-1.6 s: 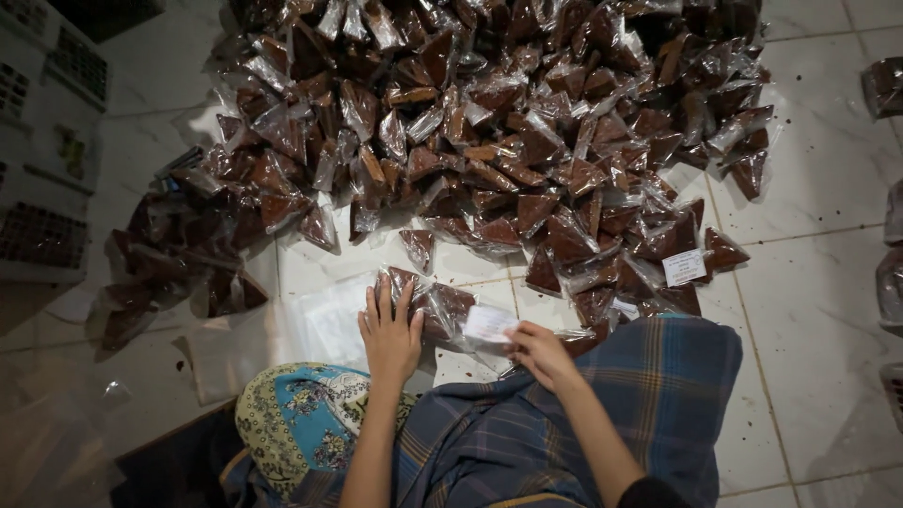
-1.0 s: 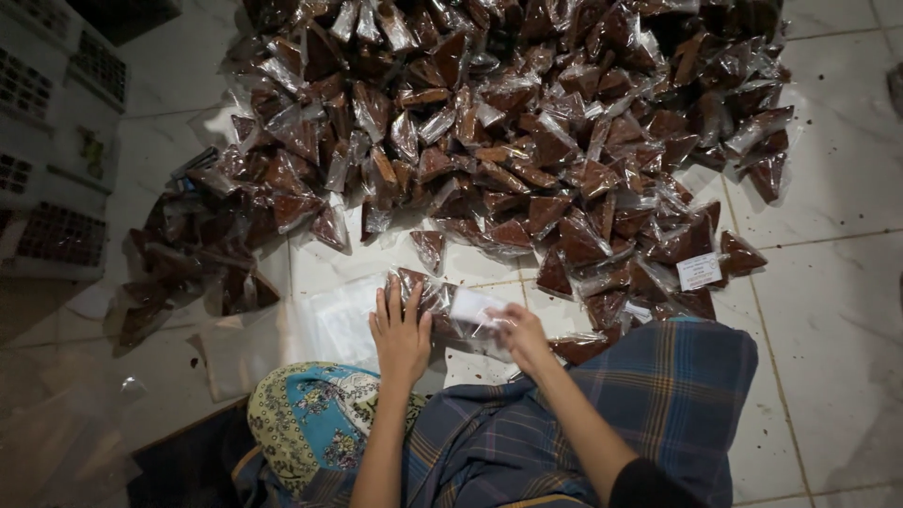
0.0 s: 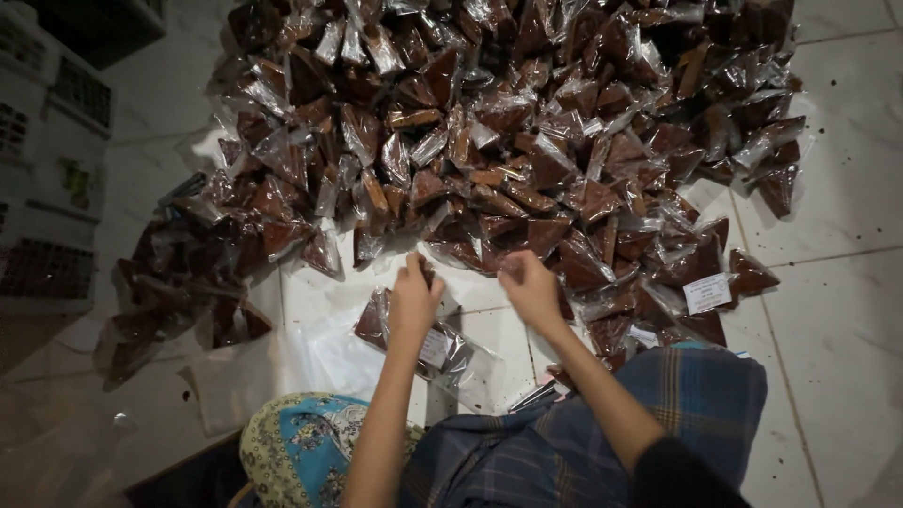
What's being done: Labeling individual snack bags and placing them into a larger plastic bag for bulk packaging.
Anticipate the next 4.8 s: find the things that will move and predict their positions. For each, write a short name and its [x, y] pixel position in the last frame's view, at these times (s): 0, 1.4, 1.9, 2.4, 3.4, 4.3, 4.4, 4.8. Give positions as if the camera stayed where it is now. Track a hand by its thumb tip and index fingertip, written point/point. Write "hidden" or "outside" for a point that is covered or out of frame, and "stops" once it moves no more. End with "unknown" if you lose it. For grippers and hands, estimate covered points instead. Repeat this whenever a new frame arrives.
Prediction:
clear bag filled with brown snacks: [416, 343] [422, 331] [432, 340] [510, 389] [507, 426] [529, 416] [529, 413] [510, 404]
pink and metal stapler: [533, 398] [533, 398] hidden hidden hidden hidden hidden [561, 369]
wrapped triangular brown snack: [425, 272] [484, 379] hidden hidden hidden hidden hidden hidden
wrapped triangular brown snack: [512, 265] [491, 366] hidden hidden hidden hidden hidden hidden
left hand: [439, 286]/[423, 264] [490, 371]/[483, 360] [503, 388]/[499, 343] [503, 396]/[499, 364] [504, 435]/[499, 437] [534, 412]/[529, 383] [531, 408]/[525, 387] [515, 385]/[504, 382]
right hand: [505, 279]/[506, 258] [487, 348]/[478, 358] [521, 329]/[502, 334] [555, 337]/[563, 338] [510, 428]/[514, 392] [547, 380]/[536, 373] [549, 388]/[542, 376] [549, 323]/[539, 337]

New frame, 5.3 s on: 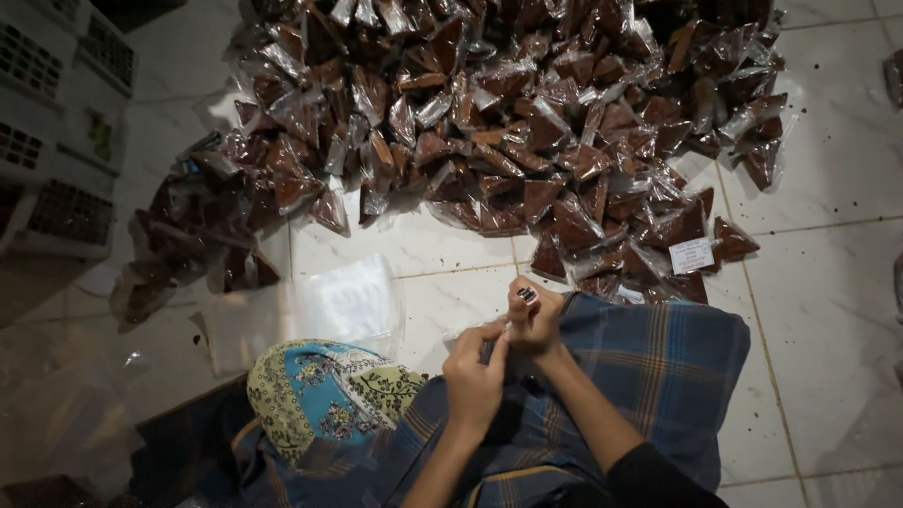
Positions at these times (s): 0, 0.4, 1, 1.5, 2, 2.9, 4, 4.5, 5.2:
pink and metal stapler: [528, 301] [546, 276] [564, 311] stops
clear plastic packing bag: hidden hidden [360, 314] [360, 314] [360, 314] [378, 308] [437, 315] stops
pair of wrapped brown snacks: hidden hidden hidden [518, 280] [538, 292] [515, 296] hidden [492, 295] [502, 311]
left hand: [505, 339]/[499, 332] [513, 365]/[488, 308] [308, 369]/[289, 353] [435, 317]/[426, 317] [451, 315]/[441, 317] [416, 304]/[412, 302] [474, 323]/[451, 324] [475, 327]/[450, 323] [461, 336]/[445, 324]
right hand: [516, 298]/[513, 317] [575, 249]/[538, 270] [603, 168]/[646, 164] [505, 335]/[521, 309] [478, 273]/[512, 259] [503, 288]/[504, 290] [525, 258]/[568, 269] [477, 311]/[484, 298] [488, 325]/[511, 311]

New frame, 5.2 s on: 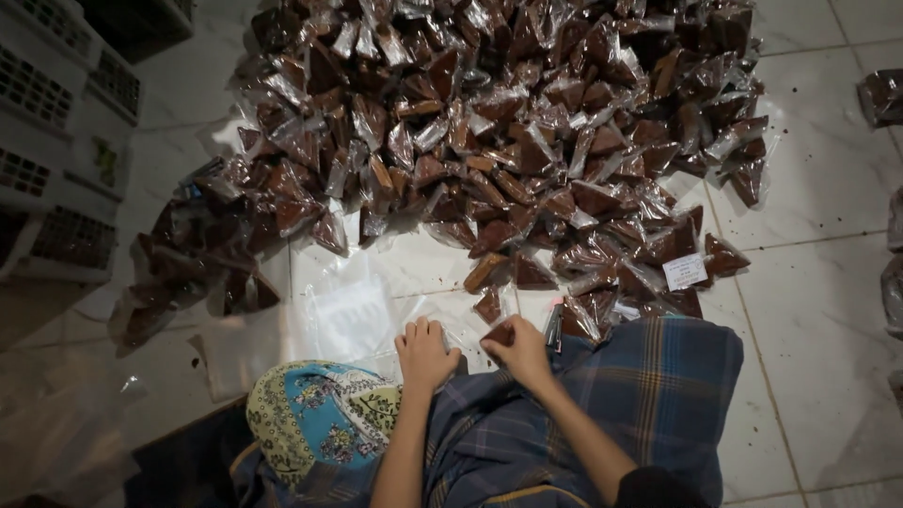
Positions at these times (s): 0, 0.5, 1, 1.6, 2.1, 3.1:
clear plastic packing bag: [435, 327] [432, 327] [438, 326] [430, 339] [465, 338] [438, 329]
pair of wrapped brown snacks: [497, 325] [475, 323] [467, 320] [430, 335] [446, 330] [438, 322]
wrapped snack with light brown edge: [485, 272] [485, 272] [485, 272] [486, 276] [486, 323] hidden
wrapped triangular brown snack: [532, 272] [532, 272] [532, 272] [524, 278] [568, 267] [504, 313]
left hand: [456, 350]/[440, 338] [449, 359]/[440, 344] [452, 352]/[448, 345] [484, 282]/[467, 271] [486, 337]/[492, 310] [457, 344]/[451, 303]
right hand: [482, 339]/[505, 324] [465, 340]/[477, 300] [467, 329]/[461, 323] [508, 293]/[527, 271] [544, 274]/[556, 270] [502, 336]/[505, 301]

